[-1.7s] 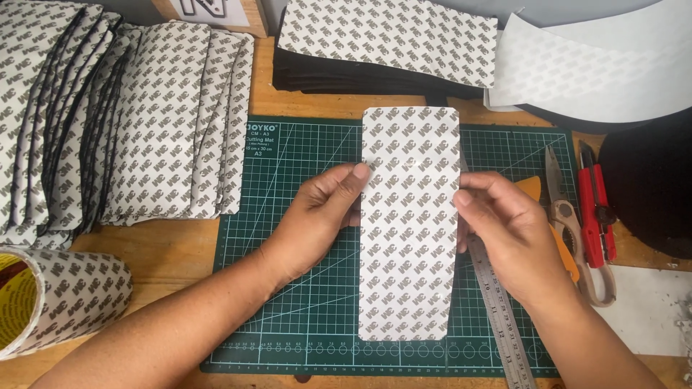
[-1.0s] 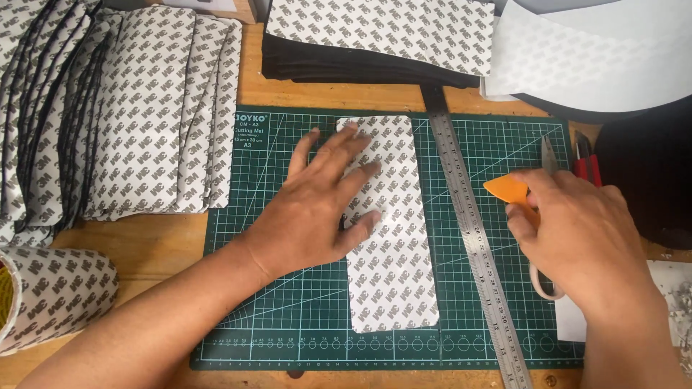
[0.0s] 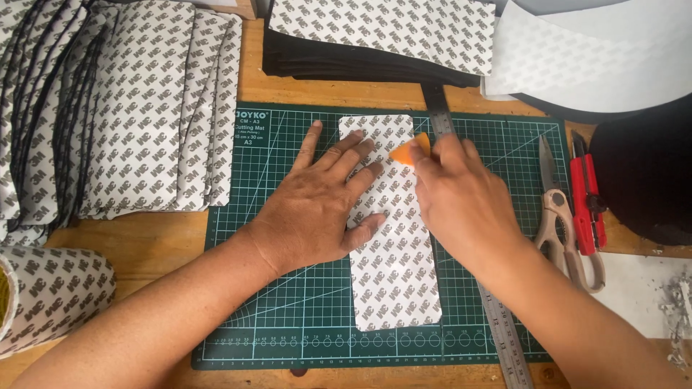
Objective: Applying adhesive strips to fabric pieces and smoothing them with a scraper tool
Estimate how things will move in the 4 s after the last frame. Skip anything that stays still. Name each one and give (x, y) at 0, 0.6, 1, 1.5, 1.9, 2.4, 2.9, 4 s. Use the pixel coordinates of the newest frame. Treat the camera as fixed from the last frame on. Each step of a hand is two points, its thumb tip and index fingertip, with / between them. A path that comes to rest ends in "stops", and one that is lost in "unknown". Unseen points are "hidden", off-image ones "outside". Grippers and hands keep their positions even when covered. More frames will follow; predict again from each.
black fabric piece with white printed adhesive backing: (389, 221) (390, 221) (390, 223) (398, 224) (403, 222) (382, 222) (356, 243) (374, 222)
orange plastic scraper: (418, 158) (439, 248) (508, 241) (536, 211) (536, 211) (515, 195) (510, 201) (430, 225)
left hand: (384, 220)/(382, 165) (385, 220)/(381, 166) (385, 219)/(382, 167) (395, 221)/(392, 157) (398, 218)/(407, 165) (372, 184)/(381, 187) (352, 204)/(361, 197) (403, 241)/(378, 168)
right hand: (419, 181)/(417, 146) (441, 285)/(431, 231) (519, 271)/(503, 223) (438, 200)/(450, 153) (460, 222)/(446, 156) (497, 186)/(518, 158) (492, 205)/(504, 162) (431, 243)/(424, 206)

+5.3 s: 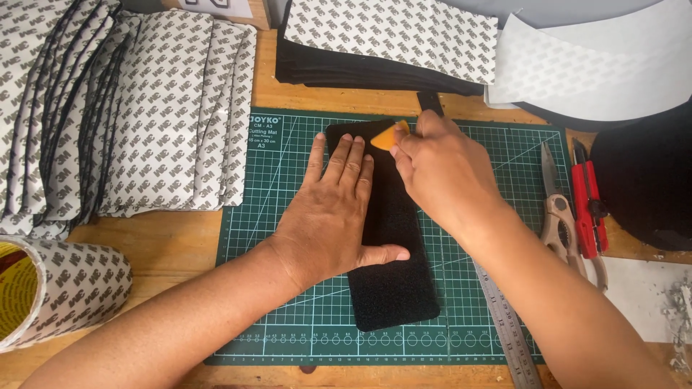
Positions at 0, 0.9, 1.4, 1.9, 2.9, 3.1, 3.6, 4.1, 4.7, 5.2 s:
black fabric piece with white printed adhesive backing: (384, 225) (385, 223) (392, 225) (399, 227) (388, 235) (387, 236) (386, 244) (381, 251) (396, 182) (383, 166)
orange plastic scraper: (398, 142) (524, 194) (565, 229) stops
left hand: (409, 256)/(370, 156) (410, 241)/(376, 155) (415, 249)/(391, 153) (419, 248)/(403, 152) (368, 157)/(372, 128) (368, 158)/(372, 129) (362, 167)/(369, 139) (369, 172)/(373, 143) (372, 161)/(371, 138) (346, 141)/(344, 134)
right hand: (395, 150)/(398, 139) (526, 214)/(535, 203) (430, 156)/(433, 123) (431, 167)/(426, 139) (458, 147)/(446, 132) (448, 155)/(441, 134) (447, 160)/(450, 143) (441, 168)/(451, 120) (431, 171)/(427, 142) (425, 195)/(417, 182)

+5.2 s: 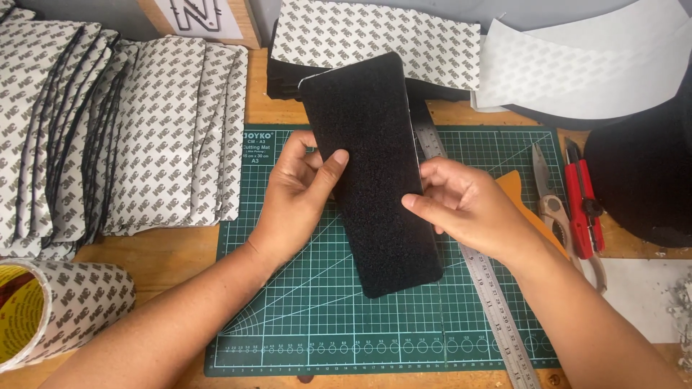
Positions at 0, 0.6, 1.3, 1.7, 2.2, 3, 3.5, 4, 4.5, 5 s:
black fabric piece with white printed adhesive backing: (375, 178) (393, 170) (412, 211) (413, 187) (362, 166) (356, 165) (373, 250) stops
left hand: (337, 156)/(336, 149) (292, 132)/(321, 126) (328, 146)/(324, 203) (307, 139)/(287, 112) (312, 132)/(316, 122) (255, 117)/(293, 103) (334, 149)/(309, 192) (367, 188)/(376, 191) (364, 191)/(374, 192) (365, 193)/(376, 192)
right hand: (418, 205)/(410, 193) (431, 183)/(419, 175) (425, 198)/(414, 177) (447, 187)/(435, 165) (437, 195)/(423, 189) (448, 193)/(432, 174) (418, 217)/(402, 167) (434, 181)/(432, 155) (440, 170)/(434, 161) (446, 166)/(437, 158)

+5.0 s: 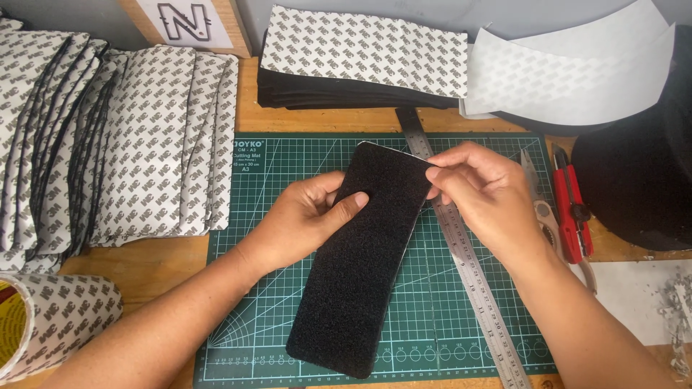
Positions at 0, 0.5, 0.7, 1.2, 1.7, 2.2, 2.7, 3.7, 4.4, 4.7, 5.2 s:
black fabric piece with white printed adhesive backing: (360, 259) (334, 266) (324, 265) (332, 266) (334, 263) (334, 264) (367, 277) (370, 280) (368, 298) (373, 284) (376, 279)
orange plastic scraper: hidden (490, 203) (503, 204) (483, 177) (399, 199) (392, 196) (429, 211) (494, 204) (494, 185) stops
left hand: (355, 201)/(367, 199) (359, 210)/(346, 180) (353, 205)/(332, 169) (375, 240)/(376, 206) (370, 250)/(366, 215) (370, 250)/(366, 210) (380, 247)/(364, 201) (383, 248)/(364, 159) (363, 199)/(338, 128) (355, 191)/(358, 165) (354, 189)/(354, 161)
right hand: (435, 173)/(426, 165) (491, 166)/(502, 178) (500, 205)/(520, 193) (489, 189)/(486, 162) (413, 225)/(402, 186) (409, 214)/(394, 184) (433, 230)/(426, 200) (495, 215)/(499, 196) (414, 220)/(412, 200) (417, 199)/(409, 187) (425, 190)/(419, 169)

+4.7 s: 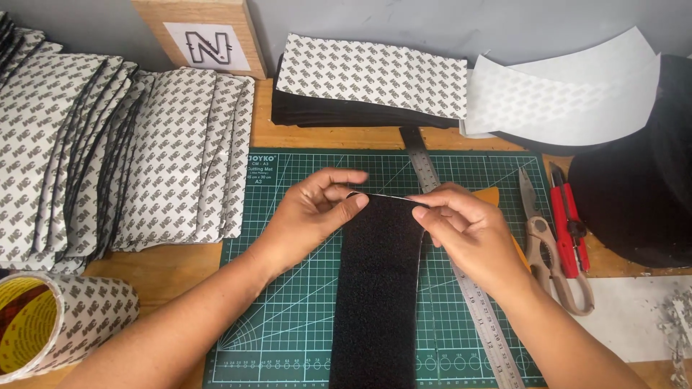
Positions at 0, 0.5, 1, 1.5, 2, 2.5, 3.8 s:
black fabric piece with white printed adhesive backing: (376, 294) (379, 289) (382, 283) (385, 273) (390, 262) (408, 257) (389, 249)
left hand: (361, 205)/(364, 182) (360, 204)/(360, 178) (362, 205)/(368, 189) (355, 200)/(361, 186) (356, 203)/(359, 176) (356, 211)/(379, 180) (308, 156)/(315, 187)
right hand: (419, 214)/(411, 202) (426, 206)/(421, 186) (425, 213)/(419, 204) (424, 206)/(421, 181) (428, 209)/(422, 188) (413, 222)/(413, 199) (418, 222)/(412, 198)

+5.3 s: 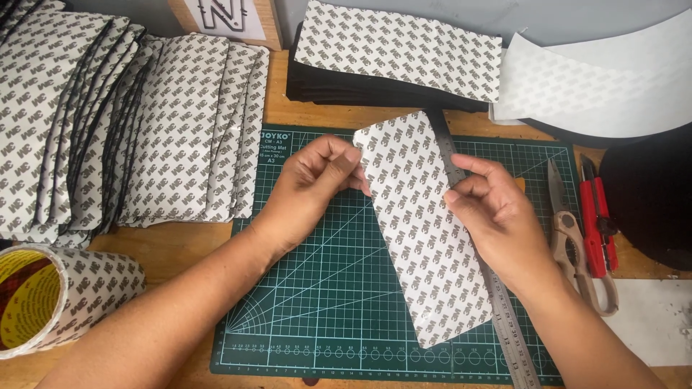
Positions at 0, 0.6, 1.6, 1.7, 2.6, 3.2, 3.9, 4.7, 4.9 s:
black fabric piece with white printed adhesive backing: (424, 229) (420, 237) (398, 246) (402, 249) (412, 263) (396, 272) (397, 263) stops
orange plastic scraper: (521, 188) (521, 188) (521, 188) (521, 188) (521, 188) (521, 188) (525, 181) (427, 175) (428, 209)
left hand: (354, 155)/(360, 168) (352, 156)/(357, 177) (367, 171)/(366, 155) (370, 174)/(370, 160) (369, 169)/(379, 170) (376, 191)/(380, 164) (409, 255)/(402, 189) (410, 257)/(400, 173) (411, 248)/(401, 173)
right hand: (450, 203)/(450, 161) (443, 214)/(443, 175) (438, 204)/(421, 201) (445, 203)/(435, 195) (465, 194)/(463, 186) (475, 181)/(476, 168) (523, 193)/(528, 160) (424, 201)/(420, 166) (429, 237)/(420, 200)

